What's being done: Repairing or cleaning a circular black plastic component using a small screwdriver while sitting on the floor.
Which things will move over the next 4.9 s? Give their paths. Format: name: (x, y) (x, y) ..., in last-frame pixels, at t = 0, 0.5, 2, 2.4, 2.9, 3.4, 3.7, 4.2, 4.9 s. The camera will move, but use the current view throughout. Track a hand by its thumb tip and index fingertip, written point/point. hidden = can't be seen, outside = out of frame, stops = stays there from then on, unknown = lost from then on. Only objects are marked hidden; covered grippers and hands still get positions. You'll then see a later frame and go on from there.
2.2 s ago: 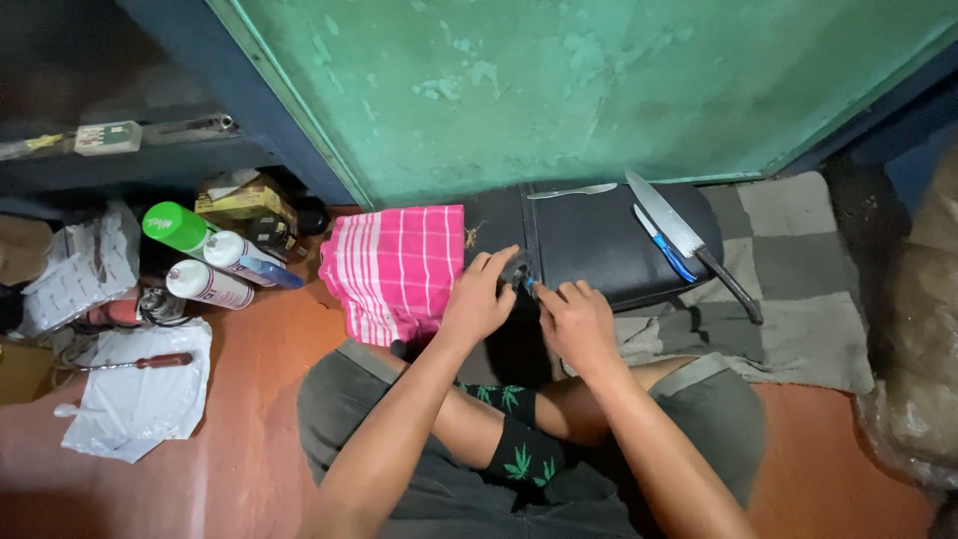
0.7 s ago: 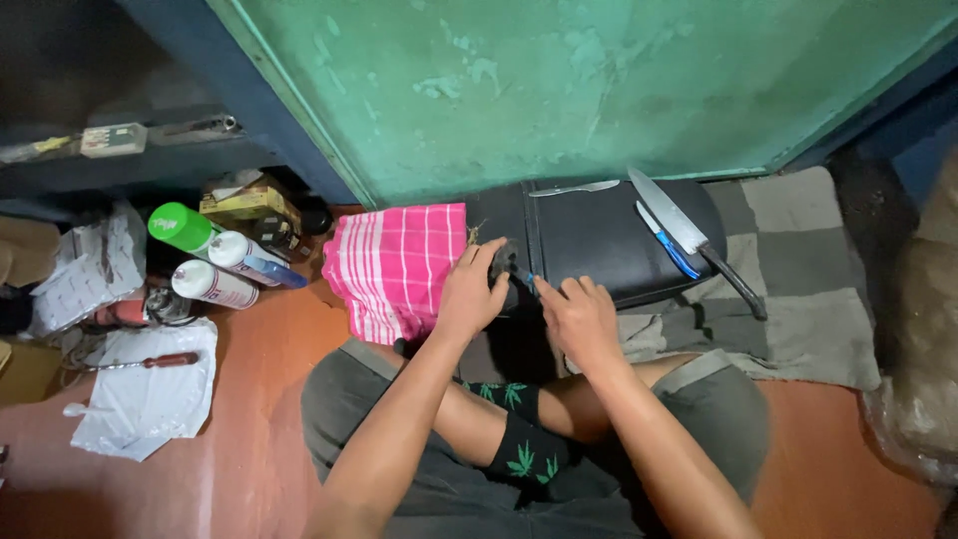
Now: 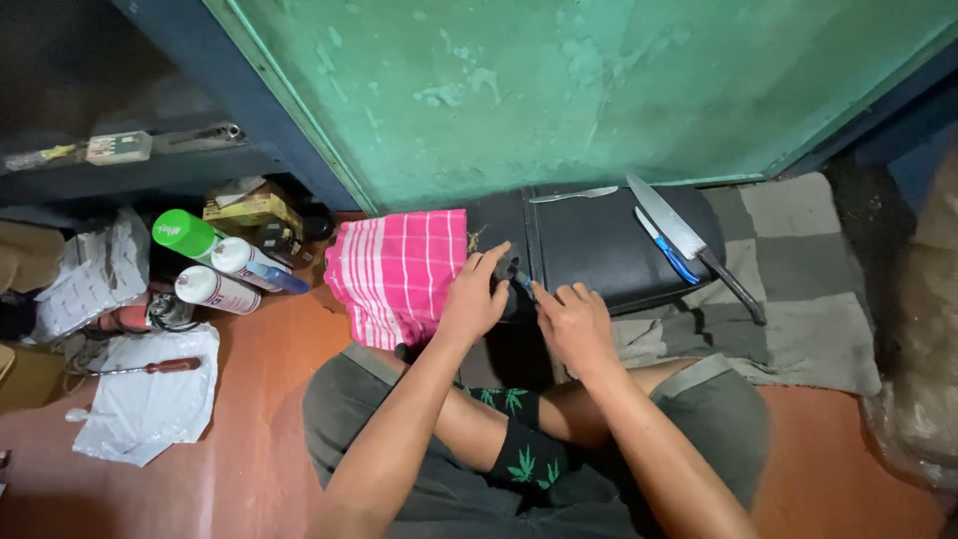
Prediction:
round black plastic component: (507, 266) (504, 264) (503, 267) (506, 267) (506, 265) (505, 266) (505, 269) (501, 261) (493, 253)
small blue-handled knife: (531, 286) (555, 295) (552, 285) (570, 284) (580, 283) (573, 295) (560, 287) (578, 273) (536, 283)
left hand: (506, 285)/(510, 247) (499, 280)/(504, 242) (502, 280)/(503, 246) (504, 280)/(506, 247) (504, 280)/(505, 245) (500, 283)/(503, 245) (502, 284)/(506, 246) (496, 278)/(495, 240) (488, 269)/(473, 234)
right hand: (543, 304)/(534, 287) (568, 314)/(560, 299) (570, 294)/(562, 283) (588, 291)/(580, 284) (599, 293)/(590, 286) (587, 304)/(582, 292) (581, 291)/(569, 291) (594, 286)/(585, 279) (551, 300)/(547, 287)

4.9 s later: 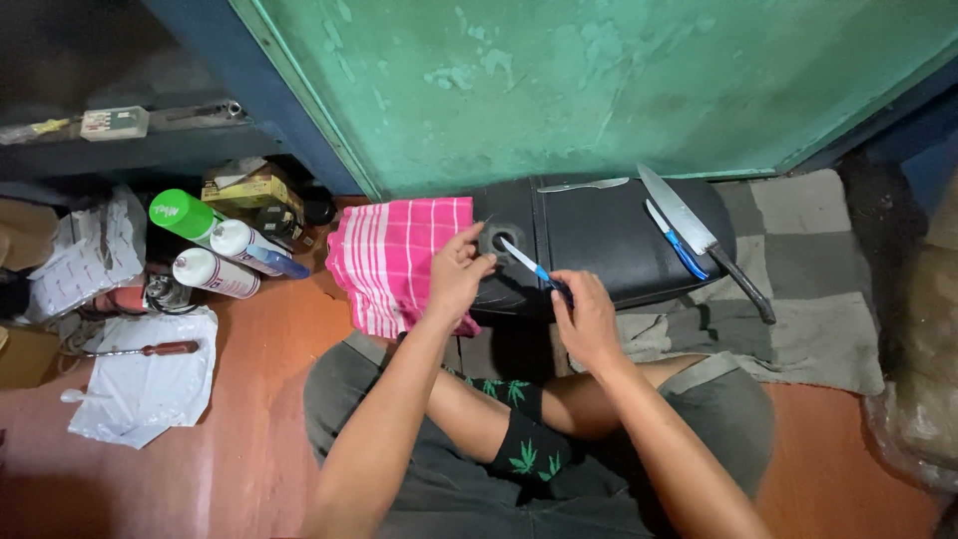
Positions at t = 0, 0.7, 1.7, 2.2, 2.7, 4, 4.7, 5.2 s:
round black plastic component: (498, 243) (498, 233) (512, 237) (512, 238) (512, 239) (512, 259) (502, 254) (511, 260)
small blue-handled knife: (542, 274) (556, 280) (567, 270) (565, 272) (566, 272) (580, 286) (592, 276) (529, 274)
left hand: (493, 258)/(478, 222) (496, 258)/(484, 213) (504, 258)/(508, 227) (506, 259)/(511, 230) (505, 257)/(510, 228) (504, 272)/(513, 240) (498, 265)/(495, 241) (508, 269)/(514, 239)
right hand: (556, 292)/(552, 279) (576, 287)/(564, 285) (583, 282)/(577, 274) (582, 285)/(575, 277) (584, 287)/(575, 279) (591, 297)/(592, 292) (608, 287)/(603, 278) (543, 290)/(539, 277)

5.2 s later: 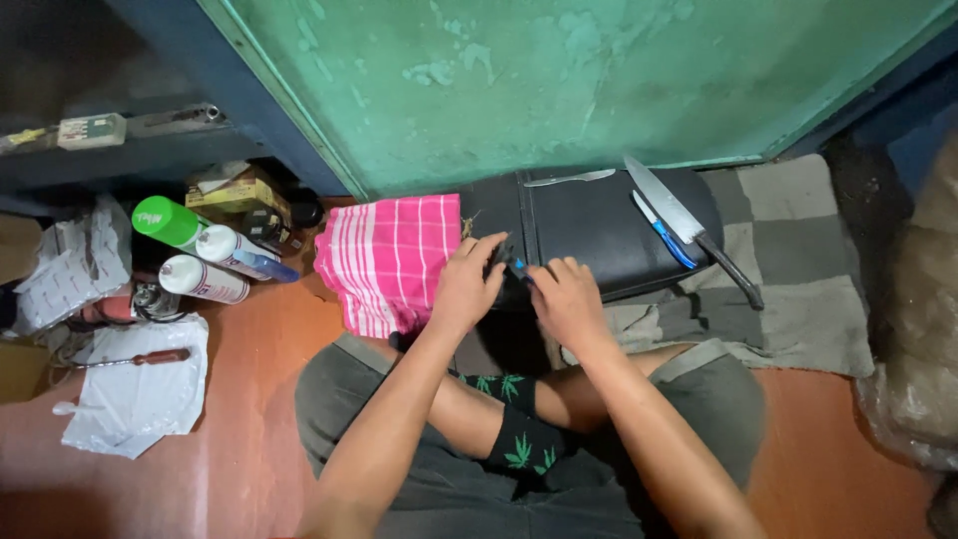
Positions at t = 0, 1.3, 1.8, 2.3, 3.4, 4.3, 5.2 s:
small blue-handled knife: (521, 269) (548, 278) (576, 280) (543, 278) (579, 276) (530, 273) (541, 276)
right hand: (535, 286)/(530, 273) (557, 293)/(560, 282) (586, 289)/(586, 280) (555, 287)/(554, 282) (598, 284)/(588, 272) (545, 292)/(538, 283) (551, 287)/(549, 278)

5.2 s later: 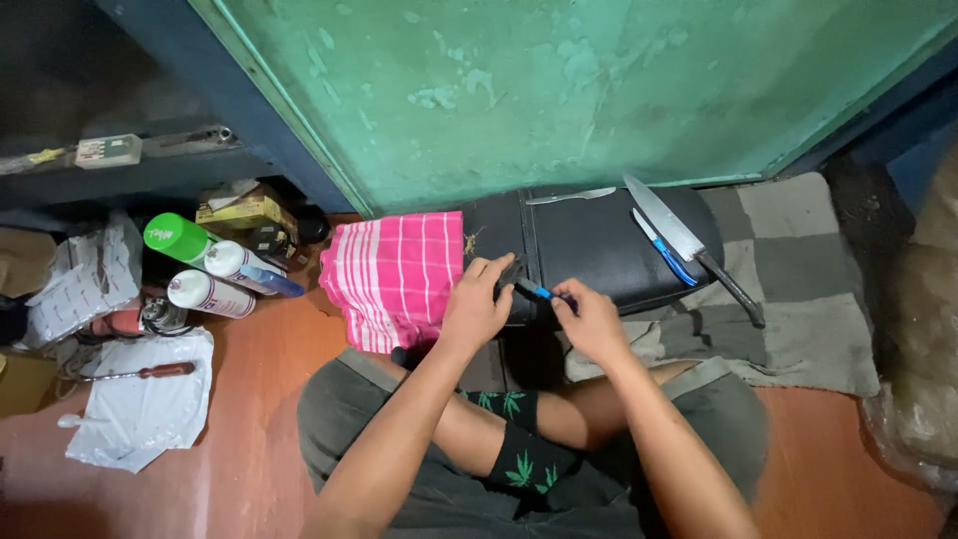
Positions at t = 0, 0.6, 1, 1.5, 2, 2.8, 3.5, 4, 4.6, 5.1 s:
small blue-handled knife: (543, 292) (535, 288) (587, 295) (540, 295) (555, 287) (560, 291) (560, 288) (571, 297) (536, 299) (551, 290)
right hand: (553, 303)/(551, 293) (548, 304)/(541, 295) (603, 307)/(594, 294) (549, 305)/(546, 295) (569, 302)/(560, 289) (581, 300)/(568, 286) (575, 303)/(566, 287) (586, 312)/(583, 300) (543, 312)/(545, 306) (572, 309)/(560, 292)

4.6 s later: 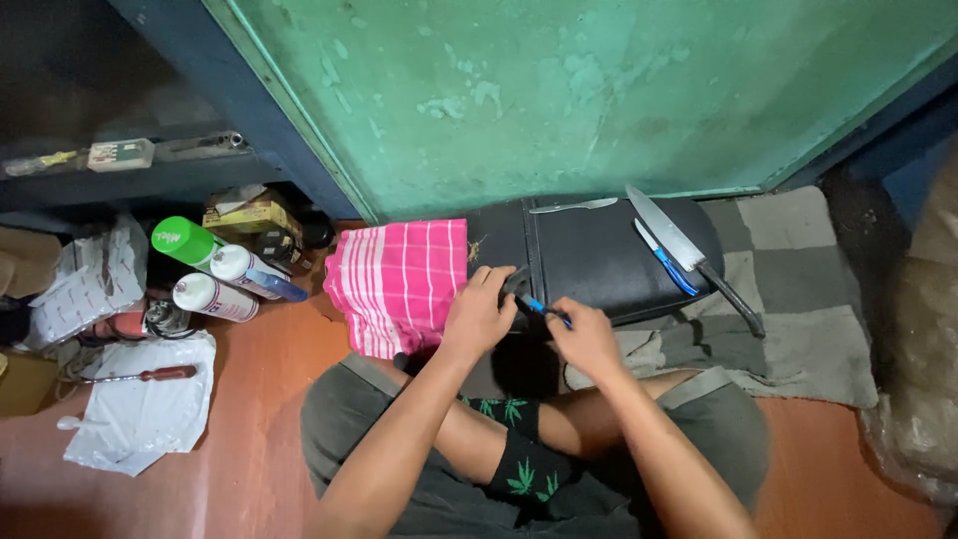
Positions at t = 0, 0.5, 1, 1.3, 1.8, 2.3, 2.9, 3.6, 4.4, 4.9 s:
round black plastic component: (515, 284) (504, 279) (506, 282) (499, 280) (504, 283) (495, 277) (499, 278) (503, 273) stops
small blue-handled knife: (537, 307) (553, 298) (537, 293) (550, 298) (541, 298) (595, 284) (552, 304) (558, 291) (555, 289) (569, 287)
left hand: (511, 298)/(514, 272) (501, 292)/(501, 266) (507, 294)/(506, 269) (499, 290)/(499, 265) (508, 290)/(508, 265) (493, 283)/(486, 262) (494, 288)/(496, 260) (496, 286)/(498, 261) (500, 283)/(506, 262) (500, 283)/(498, 256)
right hand: (545, 320)/(546, 314) (574, 318)/(562, 300) (559, 314)/(544, 296) (577, 317)/(561, 304) (554, 309)/(547, 301) (612, 301)/(606, 289) (567, 313)/(561, 303) (572, 306)/(571, 296) (567, 303)/(564, 293) (584, 300)/(579, 291)

